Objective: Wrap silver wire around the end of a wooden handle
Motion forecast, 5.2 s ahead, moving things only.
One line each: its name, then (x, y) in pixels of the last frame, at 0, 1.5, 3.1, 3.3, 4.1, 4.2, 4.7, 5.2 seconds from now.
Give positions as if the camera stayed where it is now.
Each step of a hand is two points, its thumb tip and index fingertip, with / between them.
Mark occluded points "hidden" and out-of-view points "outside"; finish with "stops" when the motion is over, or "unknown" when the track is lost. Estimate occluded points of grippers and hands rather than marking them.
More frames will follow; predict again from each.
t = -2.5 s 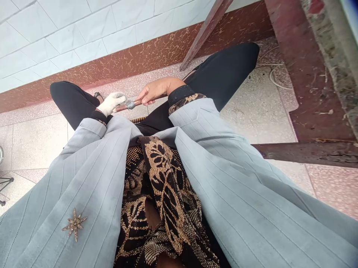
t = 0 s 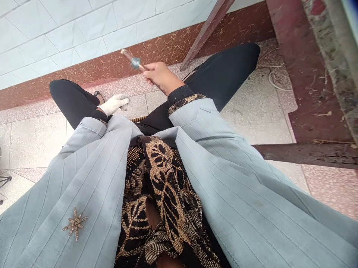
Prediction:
wooden handle with wire wrapping: (143, 69) (140, 102) (142, 92) (142, 103) (141, 96) (142, 99) (134, 77) (144, 103)
left hand: (133, 101)/(129, 104) (128, 95)/(123, 97) (129, 98)/(126, 100) (126, 97)/(122, 98) (127, 101)/(124, 101) (126, 100)/(123, 99) (130, 92)/(126, 97) (128, 102)/(125, 101)
right hand: (142, 75)/(135, 77) (135, 107)/(138, 107) (143, 96)/(143, 97) (139, 106)/(142, 106) (144, 102)/(141, 101) (142, 105)/(141, 103) (131, 84)/(127, 81) (142, 109)/(143, 107)

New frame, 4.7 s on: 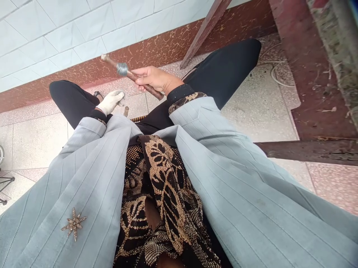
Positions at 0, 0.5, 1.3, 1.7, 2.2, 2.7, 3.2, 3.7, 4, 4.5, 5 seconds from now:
wooden handle with wire wrapping: (133, 77) (143, 102) (143, 95) (142, 104) (143, 77) (140, 99) (143, 76) (139, 94) (139, 86) (142, 102) (139, 77)
left hand: (130, 92)/(126, 97) (128, 101)/(124, 100) (129, 105)/(128, 105) (127, 99)/(124, 99) (131, 98)/(127, 101) (123, 89)/(118, 93) (130, 99)/(126, 101) unknown
right hand: (131, 84)/(126, 80) (142, 108)/(143, 106) (144, 100)/(144, 99) (142, 109)/(139, 107) (141, 82)/(138, 79) (143, 106)/(135, 103) (145, 85)/(138, 81) (140, 100)/(131, 97) (142, 91)/(138, 92) (142, 107)/(142, 104) (139, 84)/(135, 82)

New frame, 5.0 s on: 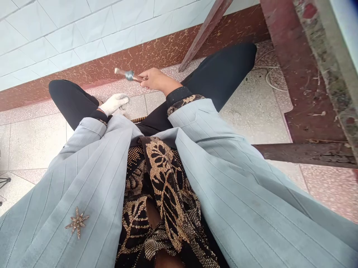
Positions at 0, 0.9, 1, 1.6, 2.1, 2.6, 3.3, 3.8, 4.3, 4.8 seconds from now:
wooden handle with wire wrapping: (139, 79) (140, 82) (141, 83) (137, 93) (140, 91) (136, 90) (141, 103) (141, 79) (136, 88) (142, 98)
small coil of silver wire: (124, 104) (124, 103) (123, 103) (117, 102) (124, 100) (119, 101) (122, 101) (126, 107) (126, 105) (126, 102)
left hand: (131, 102)/(128, 104) (133, 97)/(128, 101) (132, 99)/(127, 102) (126, 94)/(123, 97) (127, 99)/(125, 100) (128, 94)/(124, 97) (128, 99)/(125, 99) (134, 103)/(130, 105) unknown

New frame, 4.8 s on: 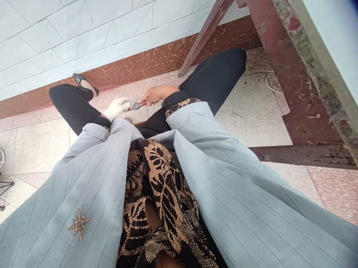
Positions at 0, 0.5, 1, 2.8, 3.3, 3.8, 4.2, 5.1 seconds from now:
wooden handle with wire wrapping: (142, 103) (135, 95) (145, 101) (142, 107) (142, 90) (139, 103) (142, 93) (142, 98)
right hand: (145, 107)/(143, 106) (137, 100)/(128, 98) (148, 105)/(147, 105) (142, 111)/(138, 110) (144, 95)/(140, 93) (139, 105)/(133, 103) (146, 98)/(142, 96) (147, 101)/(144, 102)

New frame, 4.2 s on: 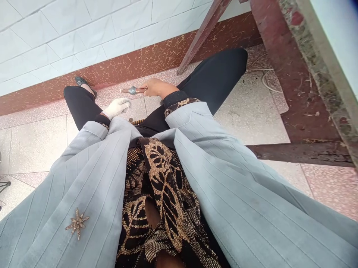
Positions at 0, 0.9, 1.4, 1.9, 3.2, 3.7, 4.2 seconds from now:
wooden handle with wire wrapping: (140, 90) (141, 96) (137, 99) (140, 97) (135, 91) (143, 102) (137, 100)
small coil of silver wire: (126, 107) (125, 109) (120, 103) (125, 107) (120, 104) (119, 101) (118, 99)
left hand: (129, 106)/(129, 108) (132, 106)/(128, 108) (129, 94)/(123, 100) (132, 106)/(127, 107) (130, 97)/(124, 101) unknown
right hand: (145, 96)/(140, 94) (146, 99)/(142, 100) (138, 102)/(131, 100) (141, 102)/(138, 101) (136, 99)/(127, 96) (147, 105)/(144, 105) (136, 106)/(130, 104)

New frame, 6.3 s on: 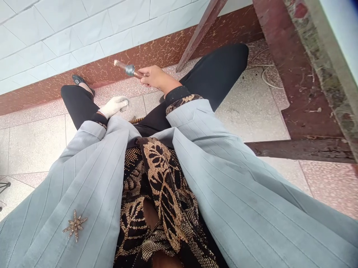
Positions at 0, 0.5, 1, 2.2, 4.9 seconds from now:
wooden handle with wire wrapping: (139, 75) (139, 102) (140, 94) (138, 100) (136, 80)
small coil of silver wire: (124, 106) (118, 100) (122, 103) hidden (123, 105)
left hand: (131, 102)/(127, 104) (126, 91)/(120, 97) (129, 99)/(125, 103) unknown
right hand: (139, 83)/(134, 79) (136, 108)/(135, 106) (144, 99)/(141, 97) (137, 107)/(134, 105) (138, 87)/(132, 89)

